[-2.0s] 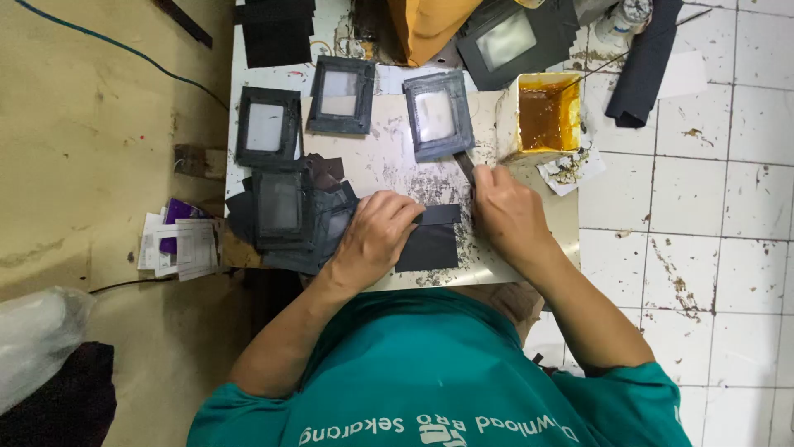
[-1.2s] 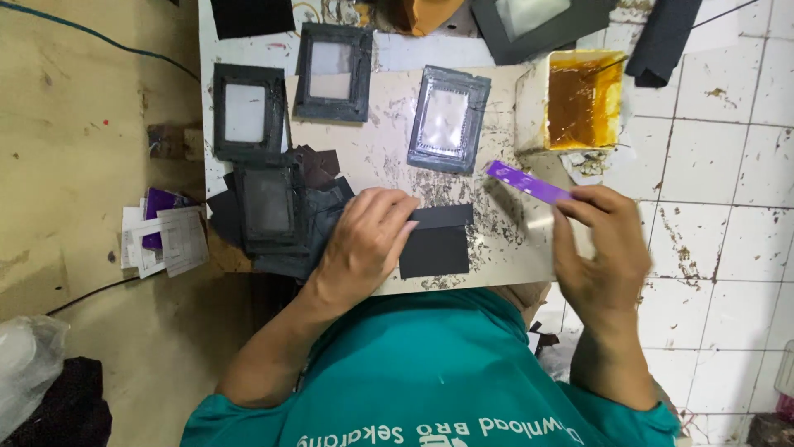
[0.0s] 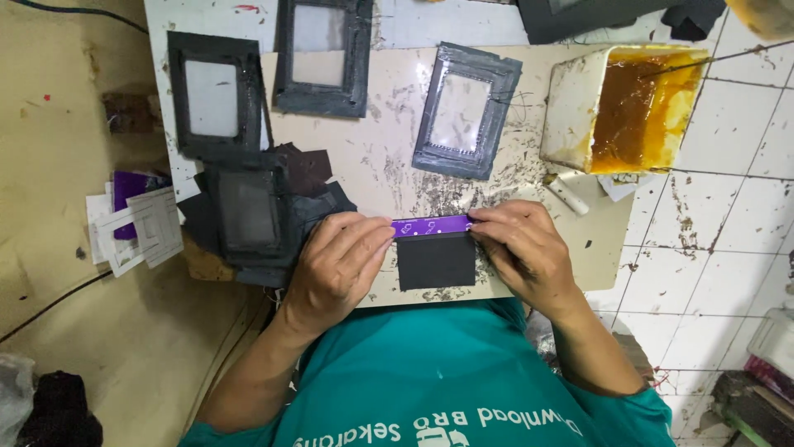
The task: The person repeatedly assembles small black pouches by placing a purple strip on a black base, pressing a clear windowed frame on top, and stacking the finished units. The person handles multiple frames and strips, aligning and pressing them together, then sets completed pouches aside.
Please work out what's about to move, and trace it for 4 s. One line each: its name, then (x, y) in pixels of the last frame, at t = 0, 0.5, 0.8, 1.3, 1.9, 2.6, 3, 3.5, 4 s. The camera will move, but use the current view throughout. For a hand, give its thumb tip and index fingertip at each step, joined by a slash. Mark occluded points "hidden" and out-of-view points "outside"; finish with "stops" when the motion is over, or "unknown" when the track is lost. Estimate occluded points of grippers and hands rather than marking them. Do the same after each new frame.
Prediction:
purple strip: (431, 226) (436, 224) (435, 223) (433, 224) (434, 223) (435, 226) (414, 236) (422, 248) (431, 253)
black frame with clear window: (213, 99) (213, 99) (213, 99) (213, 99) (213, 99) (213, 99) (213, 99) (229, 95) (137, 175)
left hand: (388, 239)/(394, 233) (387, 237)/(394, 234) (386, 237)/(393, 233) (388, 238)/(391, 236) (387, 236)/(391, 233) (389, 242)/(395, 236) (399, 258)/(394, 249) (205, 96)/(169, 89) (123, 194)/(78, 204)
right hand: (473, 230)/(468, 229) (483, 238)/(477, 235) (482, 238)/(477, 234) (479, 237)/(472, 232) (476, 240)/(471, 232) (475, 240)/(469, 233) (429, 256)/(422, 240) (429, 271)/(424, 252) (446, 281)/(454, 255)

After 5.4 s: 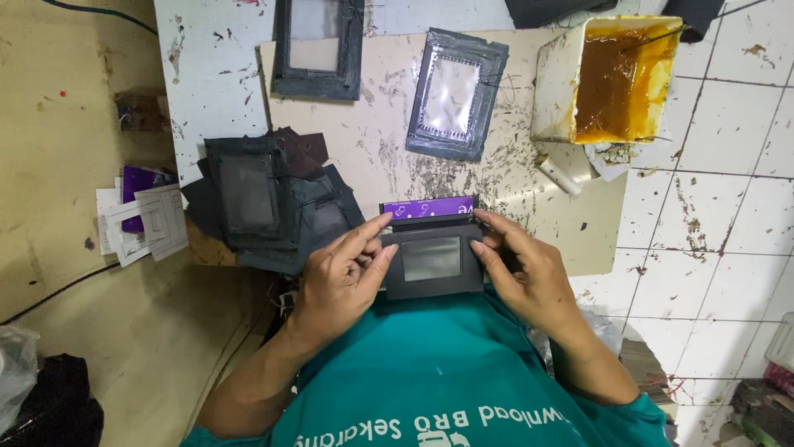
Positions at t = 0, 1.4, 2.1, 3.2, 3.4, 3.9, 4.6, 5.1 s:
left hand: (386, 251)/(388, 218) (385, 237)/(387, 211) stops
right hand: (478, 248)/(478, 214) (468, 233)/(466, 211) stops

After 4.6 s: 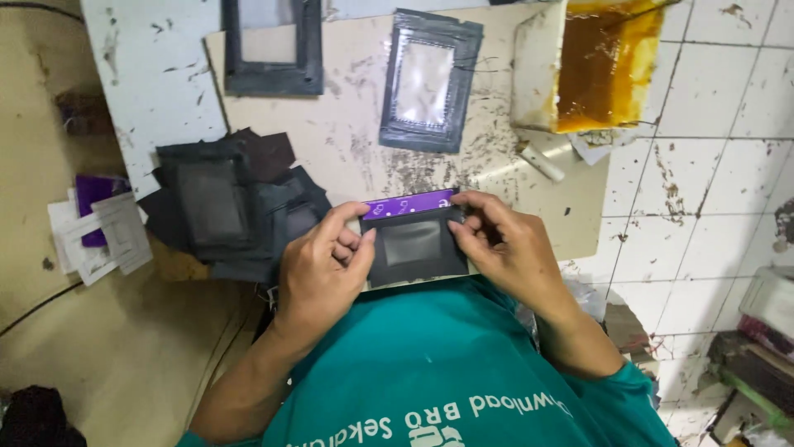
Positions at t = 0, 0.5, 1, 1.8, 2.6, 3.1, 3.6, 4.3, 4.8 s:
purple strip: (408, 204) (408, 205) (413, 203) (399, 204) (414, 191) (477, 192) (486, 175) stops
black base piece: hidden hidden hidden hidden hidden (414, 249) (448, 231) (404, 258) (378, 259)
black frame with clear window: (413, 245) (414, 245) (410, 246) (408, 261) (413, 269) (419, 263) (425, 253) (403, 253) (388, 260)
left hand: (365, 236)/(367, 211) (366, 236)/(367, 212) (369, 238)/(370, 212) (351, 261)/(367, 231) (415, 291)/(432, 277) (420, 287)/(428, 263) (423, 214)/(418, 185) (436, 303)/(440, 277) (449, 290)/(440, 245)
right hand: (454, 228)/(453, 203) (457, 228)/(455, 204) (452, 233)/(443, 217) (420, 206)/(407, 158) (432, 215)/(432, 192) (483, 212)/(491, 213) (510, 215)/(524, 216) (466, 239)/(501, 199) (421, 199)/(446, 127)

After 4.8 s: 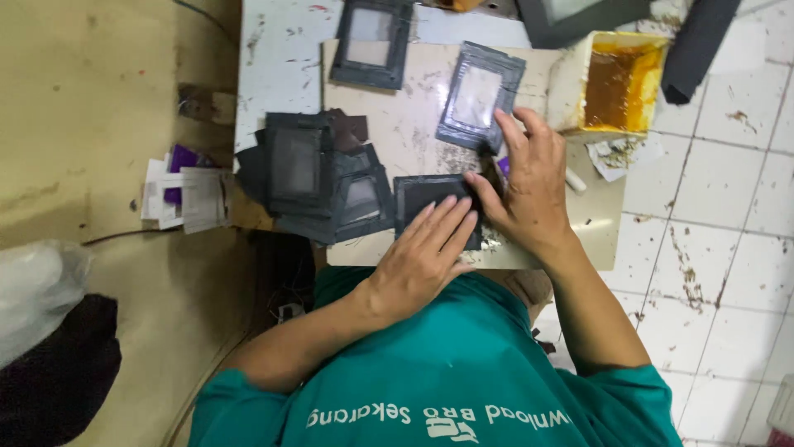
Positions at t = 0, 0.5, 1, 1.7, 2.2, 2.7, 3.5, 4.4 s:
purple strip: (504, 166) (504, 166) (504, 166) (504, 166) (504, 166) (504, 166) (504, 166) (525, 183)
black base piece: (429, 202) (449, 215) (422, 221) (422, 221) (455, 216) (563, 265) (672, 300) hidden
black frame with clear window: (434, 211) (445, 215) (425, 220) (425, 220) (453, 220) (569, 266) (676, 302) hidden
left hand: (477, 263)/(476, 216) (449, 250)/(437, 189) (366, 208)/(363, 186) (333, 205)/(338, 179) (435, 220)/(445, 159) (523, 268)/(547, 249) (564, 240)/(550, 247) (523, 224)/(522, 221)
right hand: (465, 175)/(496, 109) (456, 178)/(481, 122) (435, 175)/(450, 111) (403, 211)/(407, 126) (630, 217)/(555, 147) (542, 261)/(550, 234) (672, 309)/(670, 313) (545, 215)/(558, 199)

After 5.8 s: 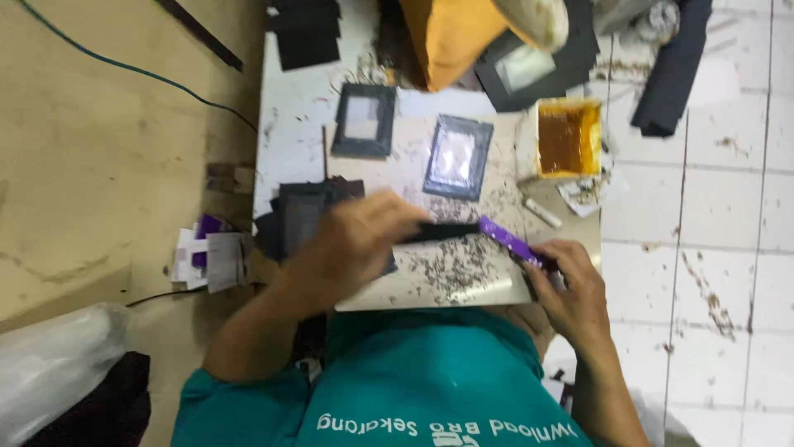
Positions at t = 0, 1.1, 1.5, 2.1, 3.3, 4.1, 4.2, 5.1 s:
purple strip: (511, 242) (443, 241) (441, 240) stops
black base piece: (440, 231) (445, 262) stops
left hand: (407, 231)/(427, 226) (411, 250)/(408, 234) (412, 245)/(412, 232) (410, 243)/(412, 233) (413, 242)/(413, 230) (413, 243)/(415, 230) (411, 243)/(414, 231) (395, 231)/(392, 226)
right hand: (526, 264)/(533, 246) (476, 237)/(470, 232) (470, 231)/(465, 228) (470, 229)/(466, 228) (478, 232)/(477, 225) (478, 232)/(476, 226) (479, 234)/(477, 230) (447, 252)/(433, 237)

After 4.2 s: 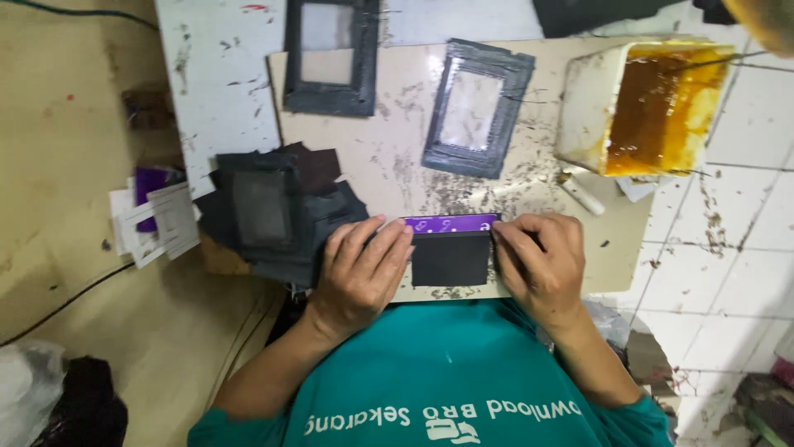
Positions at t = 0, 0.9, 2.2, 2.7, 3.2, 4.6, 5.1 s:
black frame with clear window: (329, 47) (329, 47) (460, 334) (452, 305) (449, 316) (447, 270) (446, 268)
left hand: (408, 248)/(413, 233) (386, 237)/(383, 231) (415, 372)/(388, 315) (406, 304)/(391, 284) (412, 292)/(408, 264) (404, 258)/(407, 224) (405, 255)/(409, 226)
right hand: (498, 232)/(495, 227) (455, 257)/(437, 240) (518, 369)/(516, 366) (504, 301)/(523, 275) (497, 316)/(503, 294) (495, 253)/(491, 230) (494, 251)/(493, 230)

